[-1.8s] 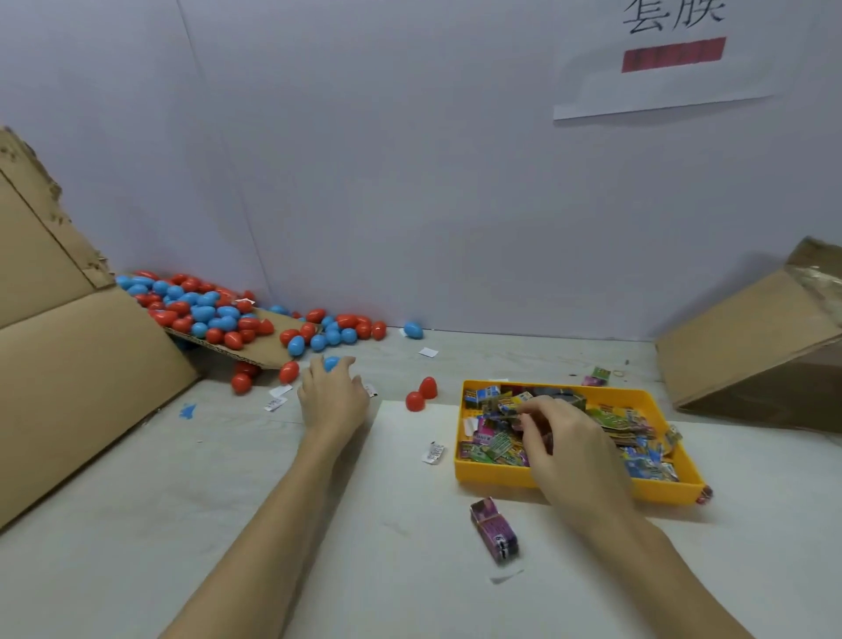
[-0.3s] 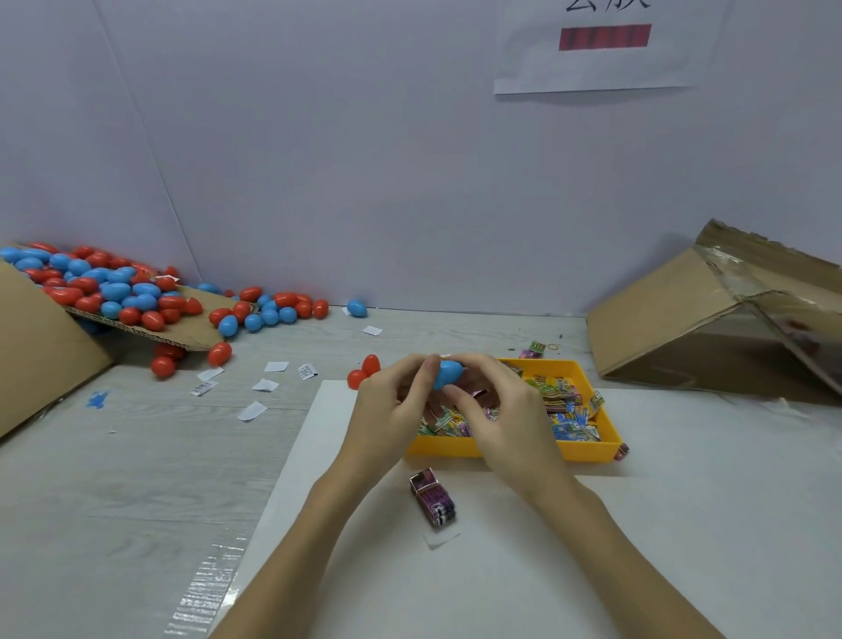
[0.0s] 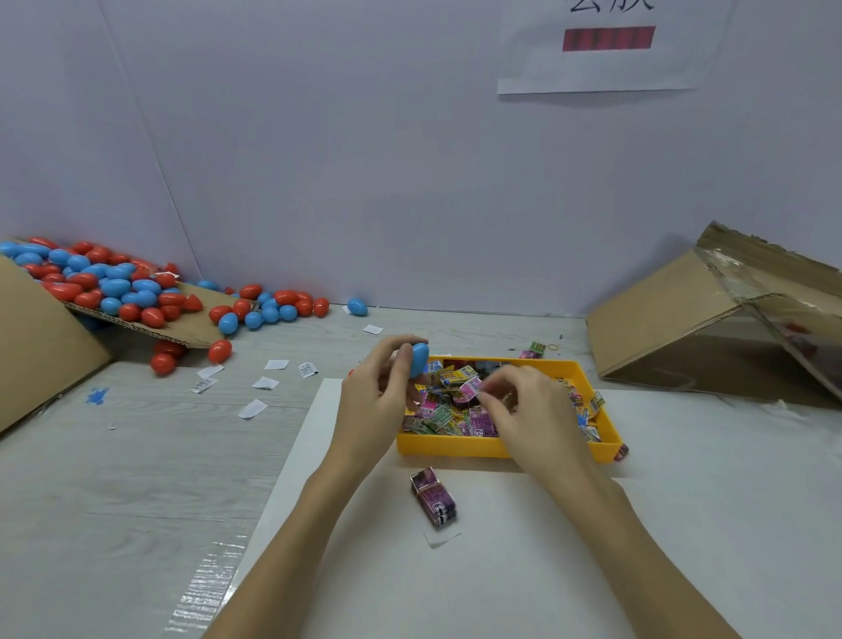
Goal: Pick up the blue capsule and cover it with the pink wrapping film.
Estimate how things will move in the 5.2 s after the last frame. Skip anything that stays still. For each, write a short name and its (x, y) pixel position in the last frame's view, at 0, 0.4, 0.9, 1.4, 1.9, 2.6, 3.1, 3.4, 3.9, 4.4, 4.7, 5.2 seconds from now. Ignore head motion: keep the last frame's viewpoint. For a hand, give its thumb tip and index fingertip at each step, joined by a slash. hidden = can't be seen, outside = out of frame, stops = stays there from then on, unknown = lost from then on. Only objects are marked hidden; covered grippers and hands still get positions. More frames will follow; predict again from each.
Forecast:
blue egg-shaped capsule: (418, 358) (430, 364) (434, 383) (421, 394) (414, 391) (441, 376) (444, 376) (446, 374) (454, 375) (452, 378) (451, 377) (451, 369)
pink wrapping film: hidden (483, 415) (489, 391) (470, 378) (458, 375) (470, 382) (470, 381) (471, 381) (465, 377) stops
left hand: (405, 348)/(424, 343) (416, 351)/(433, 351) (440, 368)/(445, 368) (462, 371)/(454, 382) (458, 377)/(453, 384) (449, 366)/(443, 358) (432, 366)/(447, 352) (436, 367)/(446, 352) (445, 372)/(452, 358) (438, 362)/(451, 369) (440, 361)/(451, 362) (453, 365)/(453, 352)
right hand: (476, 389)/(479, 388) (478, 417)/(496, 411) (497, 382)/(491, 385) (461, 386)/(460, 348) (465, 381)/(460, 372) (478, 367)/(471, 382) (482, 366)/(472, 382) (481, 365)/(472, 380) (476, 373)/(470, 365) (469, 372)/(467, 357) stops

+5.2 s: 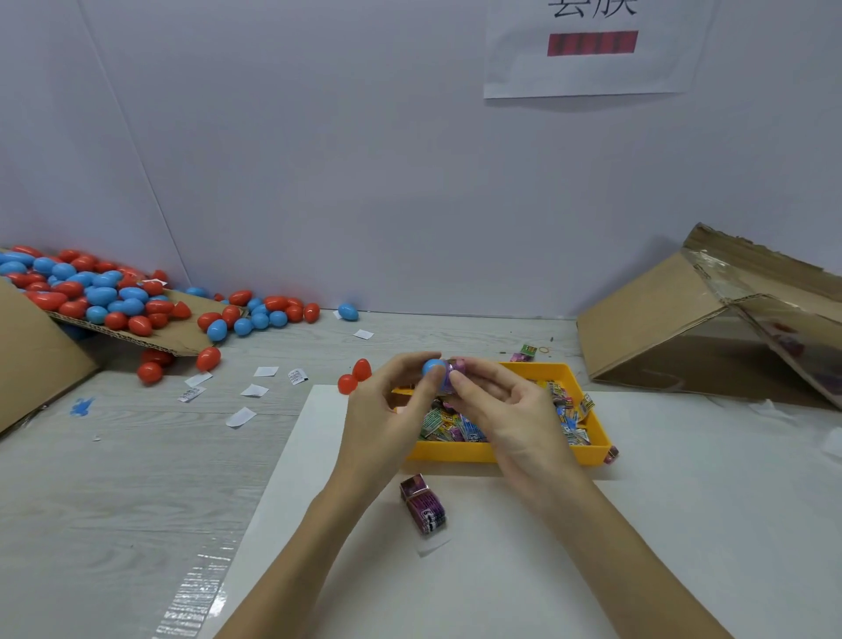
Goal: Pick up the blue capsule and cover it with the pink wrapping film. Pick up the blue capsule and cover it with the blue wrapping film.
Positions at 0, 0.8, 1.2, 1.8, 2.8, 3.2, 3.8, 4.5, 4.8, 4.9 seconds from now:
blue egg-shaped capsule: (347, 311) (347, 311) (347, 311) (347, 311) (347, 311) (347, 311) (352, 313) (414, 370) (397, 359) (407, 366)
left hand: (440, 371)/(441, 357) (441, 385)/(441, 349) (443, 374)/(450, 353) (445, 377)/(453, 359) (414, 375)/(422, 376) (353, 338)/(348, 331) (359, 325)/(359, 317) (419, 374)/(415, 361) (413, 356)/(417, 354) (430, 370)/(424, 364)
right hand: (454, 378)/(454, 361) (454, 377)/(433, 372) (452, 370)/(427, 377) (456, 369)/(437, 370) (558, 336)/(537, 333) (475, 385)/(465, 382) (473, 385)/(462, 388) (452, 405)/(454, 413) (451, 402)/(457, 428) (447, 405)/(453, 430)

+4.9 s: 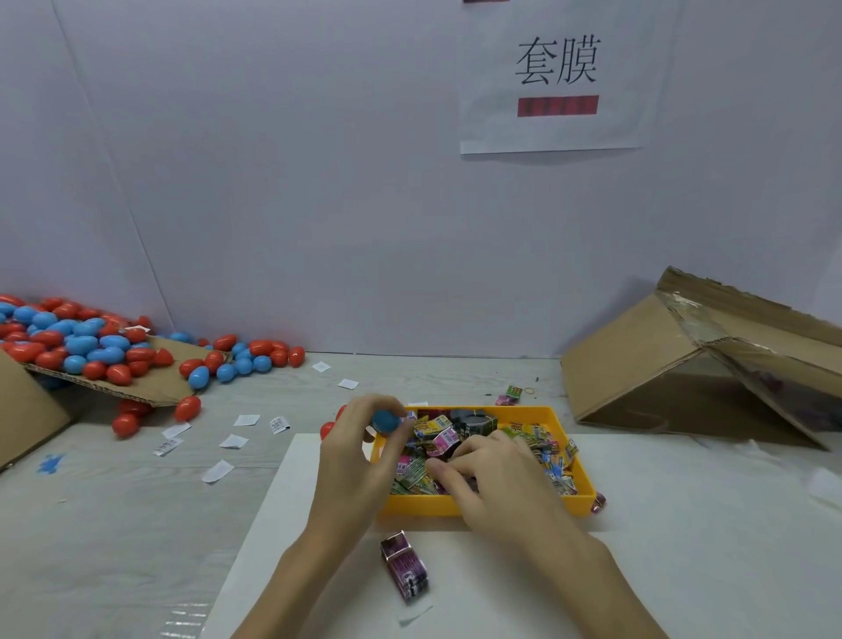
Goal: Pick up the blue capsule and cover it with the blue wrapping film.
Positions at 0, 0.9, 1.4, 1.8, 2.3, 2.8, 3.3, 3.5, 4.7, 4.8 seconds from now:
blue egg-shaped capsule: (384, 420) (411, 449) (418, 432) (407, 432) (430, 441) (423, 439) (426, 440) (424, 439) (424, 434) (429, 432)
blue wrapping film: hidden (466, 468) (464, 440) (456, 429) (455, 427) (452, 430) (443, 424) stops
left hand: (410, 420)/(405, 415) (441, 460)/(418, 427) (407, 425)/(426, 414) (422, 426)/(430, 409) (427, 431)/(430, 425) (420, 428)/(425, 421) (427, 432)/(432, 413) (427, 432)/(431, 405) (430, 436)/(428, 407) (439, 442)/(432, 396)
right hand: (428, 456)/(436, 481) (455, 470)/(463, 460) (470, 428)/(461, 429) (459, 433)/(456, 427) (461, 419)/(453, 422) (462, 411)/(451, 426) (444, 431)/(441, 415) (444, 428)/(445, 406) (441, 426)/(436, 419) (445, 422)/(435, 418)

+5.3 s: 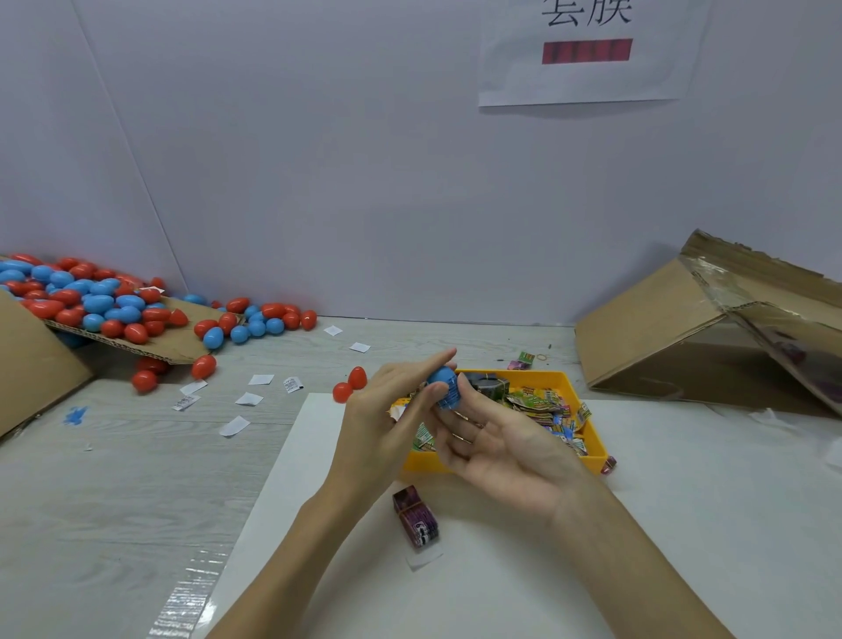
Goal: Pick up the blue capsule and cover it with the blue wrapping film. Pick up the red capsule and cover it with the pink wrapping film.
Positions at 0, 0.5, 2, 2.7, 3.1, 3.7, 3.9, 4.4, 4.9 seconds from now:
blue egg-shaped capsule: (445, 386) (448, 389) (432, 397) hidden hidden hidden hidden hidden hidden
red egg-shaped capsule: (308, 319) (308, 319) (308, 319) (308, 319) (308, 319) (330, 331) (362, 362) (416, 398) (401, 381)
left hand: (436, 383)/(443, 347) (440, 382)/(452, 364) (439, 416)/(440, 381) (405, 377)/(405, 381) (296, 321)/(298, 308) (326, 336)/(330, 323) (372, 370)/(382, 356) (443, 411)/(408, 371) (420, 395)/(413, 350)
right hand: (451, 378)/(427, 383) (451, 379)/(424, 388) (431, 400)/(433, 385) (484, 372)/(470, 383) (442, 402)/(439, 382) (455, 396)/(444, 385) (467, 395)/(454, 388) (459, 420)/(439, 418) (448, 427)/(451, 404)

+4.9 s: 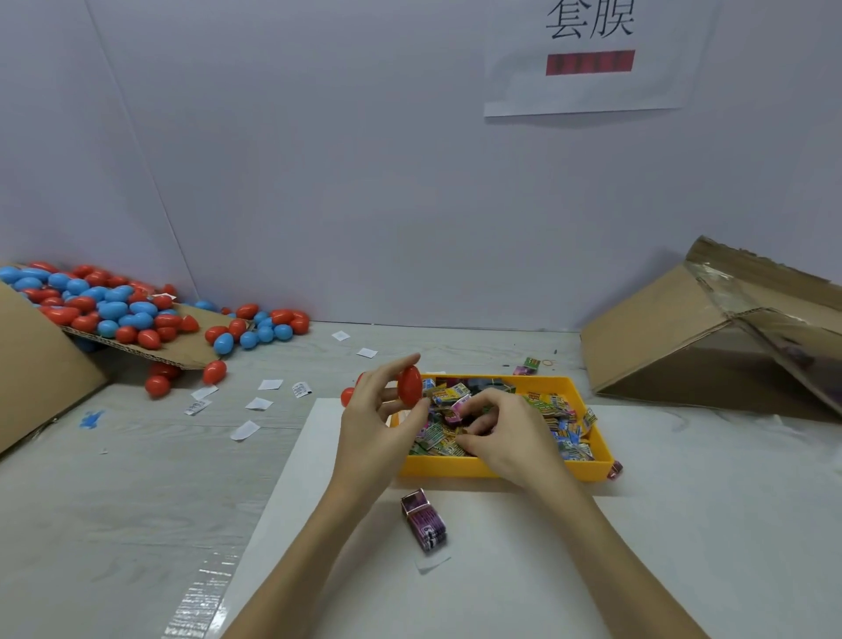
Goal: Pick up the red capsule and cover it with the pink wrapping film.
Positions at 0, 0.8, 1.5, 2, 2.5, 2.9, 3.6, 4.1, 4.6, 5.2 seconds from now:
red egg-shaped capsule: (409, 386) (439, 391) (436, 390) (446, 403) (442, 400) (443, 395) (443, 397) (444, 397) (441, 395) (441, 391)
yellowish printed wrapping film: (463, 430) (460, 395) (460, 399) (461, 393) (458, 395) (458, 396) (459, 388) (460, 388) (457, 388) hidden
left hand: (427, 400)/(420, 356) (436, 388)/(445, 376) (431, 386)/(435, 370) (444, 404)/(454, 379) (448, 407)/(443, 390) (441, 408)/(446, 381) (445, 404)/(447, 379) (443, 408)/(448, 375) (444, 401)/(442, 383) (448, 401)/(445, 366)
right hand: (455, 432)/(458, 409) (479, 393)/(467, 386) (468, 394)/(460, 376) (474, 386)/(480, 374) (463, 396)/(472, 380) (457, 401)/(459, 383) (460, 392)/(466, 368) (462, 391)/(467, 374) (461, 388)/(465, 377) (461, 388)/(455, 383)

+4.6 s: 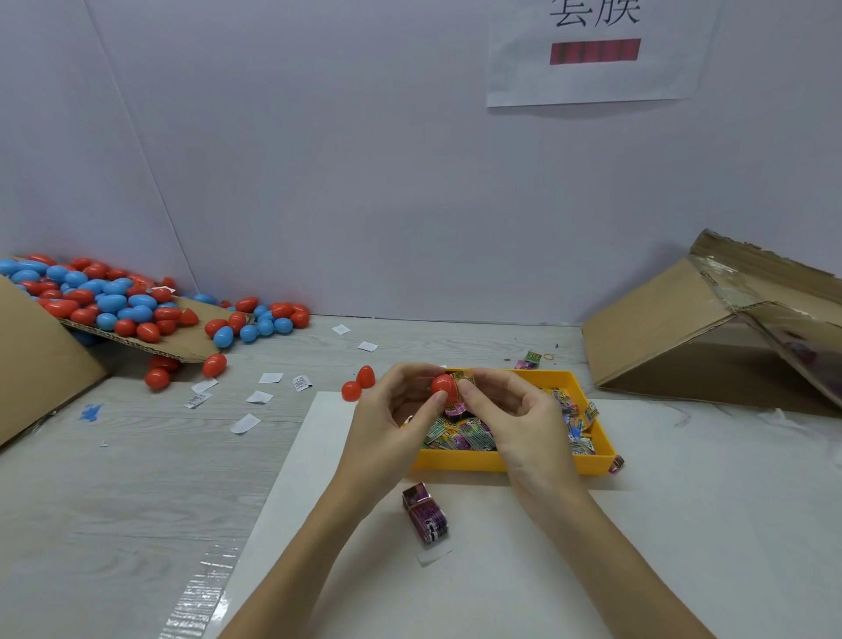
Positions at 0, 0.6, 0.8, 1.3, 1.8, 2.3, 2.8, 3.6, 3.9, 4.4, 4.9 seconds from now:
red egg-shaped capsule: (445, 389) (445, 384) (445, 385) (448, 383) (455, 402) (442, 397) (439, 399) (448, 402) (516, 342) hidden hidden
yellowish printed wrapping film: (459, 382) hidden hidden hidden (456, 398) (438, 393) (443, 397) (449, 402) hidden hidden hidden
red egg-shaped capsule: (214, 365) (214, 365) (214, 365) (214, 365) (214, 365) (214, 365) (214, 365) (214, 365) (214, 365) (214, 365) (275, 371)
left hand: (445, 395)/(444, 377) (450, 395)/(447, 359) (455, 403)/(449, 356) (449, 392)/(452, 360) (451, 394)/(458, 375) (447, 404)/(449, 370) (440, 412)/(442, 388) (440, 412)/(443, 394) (469, 414)/(442, 363) (432, 393)/(436, 406) (249, 360)/(232, 357)
right hand: (463, 382)/(467, 371) (463, 381)/(457, 377) (461, 383)/(443, 381) (461, 379)/(435, 385) (461, 372)/(434, 385) (454, 401)/(433, 401) (436, 396)/(435, 386) (427, 410)/(423, 401) (524, 337)/(499, 347) (481, 374)/(464, 383) (466, 406)/(451, 410)

